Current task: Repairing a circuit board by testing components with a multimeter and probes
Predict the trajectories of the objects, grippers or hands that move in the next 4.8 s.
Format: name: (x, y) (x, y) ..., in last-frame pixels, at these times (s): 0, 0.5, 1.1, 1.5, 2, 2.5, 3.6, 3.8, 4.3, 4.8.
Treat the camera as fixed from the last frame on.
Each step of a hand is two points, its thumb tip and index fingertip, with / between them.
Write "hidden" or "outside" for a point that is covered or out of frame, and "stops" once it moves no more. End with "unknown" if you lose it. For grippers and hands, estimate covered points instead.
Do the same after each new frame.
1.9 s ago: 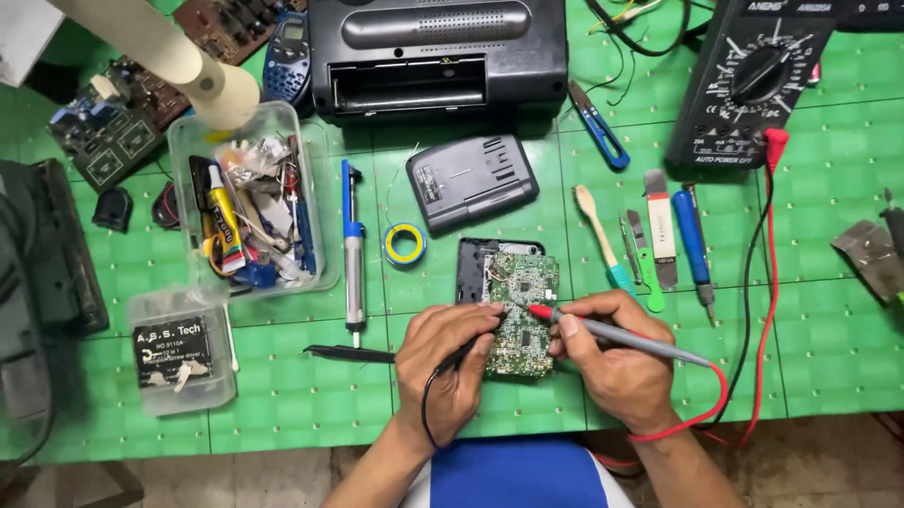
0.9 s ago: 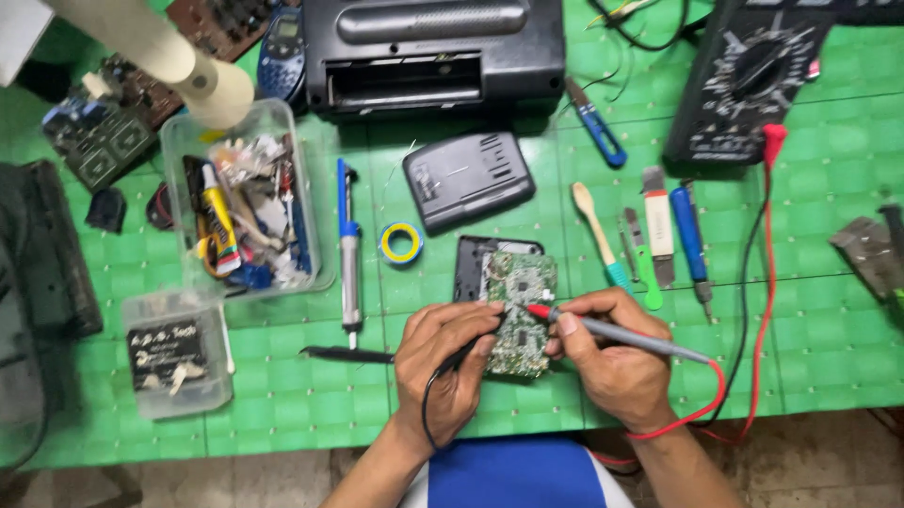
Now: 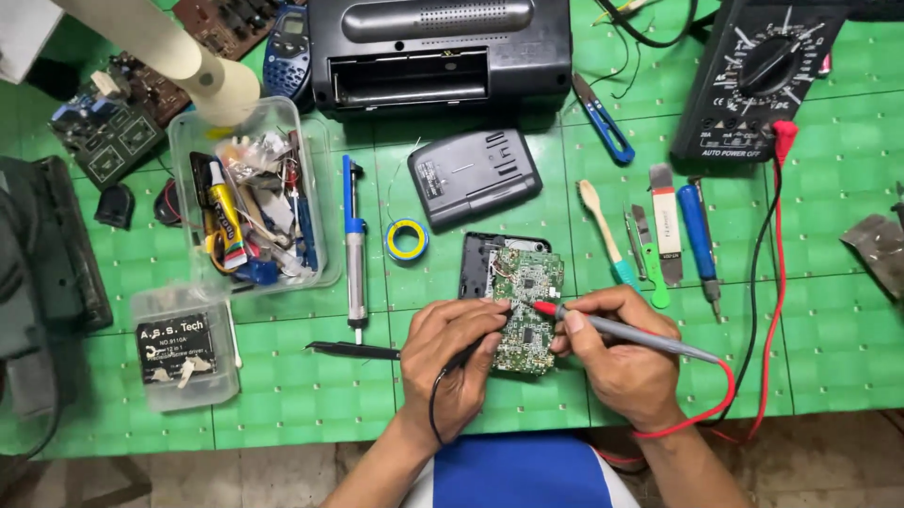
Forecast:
left hand: (495, 333)/(503, 324) (495, 336)/(503, 324) (498, 334)/(505, 323) (498, 335)/(505, 325) (493, 332)/(500, 318) (495, 323)/(502, 311) (500, 322)/(507, 312) (500, 321)/(507, 313) (501, 321)/(506, 310) (505, 315)/(513, 306)

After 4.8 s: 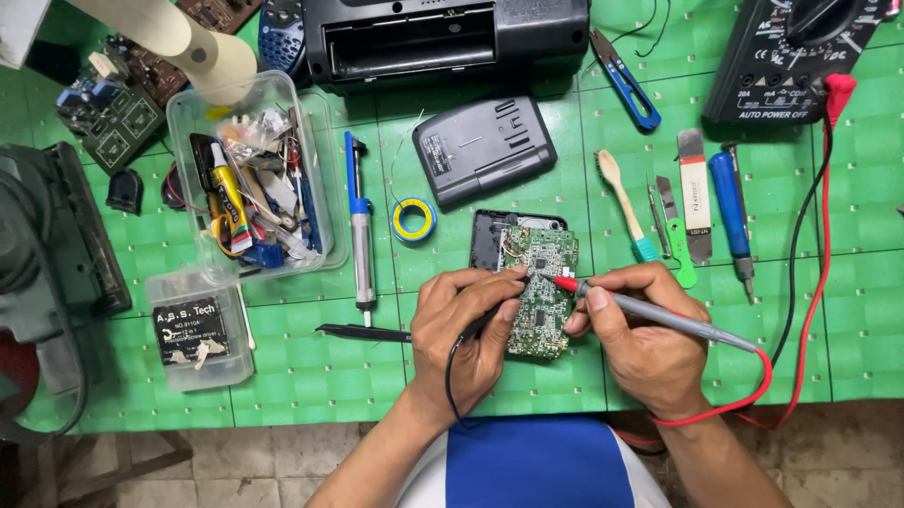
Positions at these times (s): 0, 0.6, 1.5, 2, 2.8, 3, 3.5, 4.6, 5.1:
gray multimeter probe with red tip and lead: (650, 313) (655, 313) (646, 311) (647, 312) (660, 319) (660, 319) (658, 316) (894, 209) outside
right hand: (593, 289)/(593, 284) (597, 288)/(597, 285) (593, 291)/(596, 287) (593, 295)/(593, 291) (604, 293)/(609, 297) (603, 293)/(607, 297) (602, 292)/(605, 296) (879, 147)/(806, 194) outside/(850, 65)

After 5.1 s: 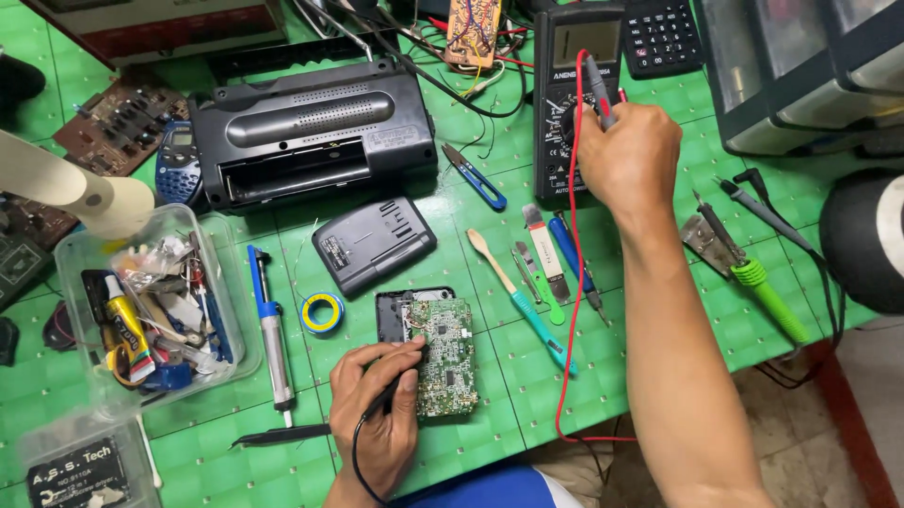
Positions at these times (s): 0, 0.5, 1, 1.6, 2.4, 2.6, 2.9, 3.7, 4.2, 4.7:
gray multimeter probe with red tip and lead: (597, 92) (617, 97) (658, 170) (561, 374) (532, 363) (519, 365) (513, 366) (502, 369) stops
black multimeter probe: (383, 395) (378, 393) (359, 403) (341, 413) (357, 398) (353, 390) (349, 388) (348, 389) (351, 389) (355, 396)
green circuit board in black casing: (439, 356) (439, 356) (439, 356) (434, 351) (426, 330) stops
left hand: (411, 371)/(417, 359) (405, 368)/(411, 356) (384, 378)/(396, 361) (363, 389)/(378, 373) (379, 375)/(388, 359) (374, 367)/(385, 353) (370, 365)/(382, 353) (368, 366)/(381, 356) (370, 366)/(382, 357) (379, 368)/(393, 358)
right hand: (583, 109)/(610, 152) (584, 111)/(586, 147) (675, 124)/(634, 153) (528, 345)/(528, 326) (492, 342)/(500, 333) (469, 353)/(473, 340) (464, 354)/(469, 343) (451, 353)/(456, 344) (451, 353)/(455, 342) (451, 357)/(449, 347)

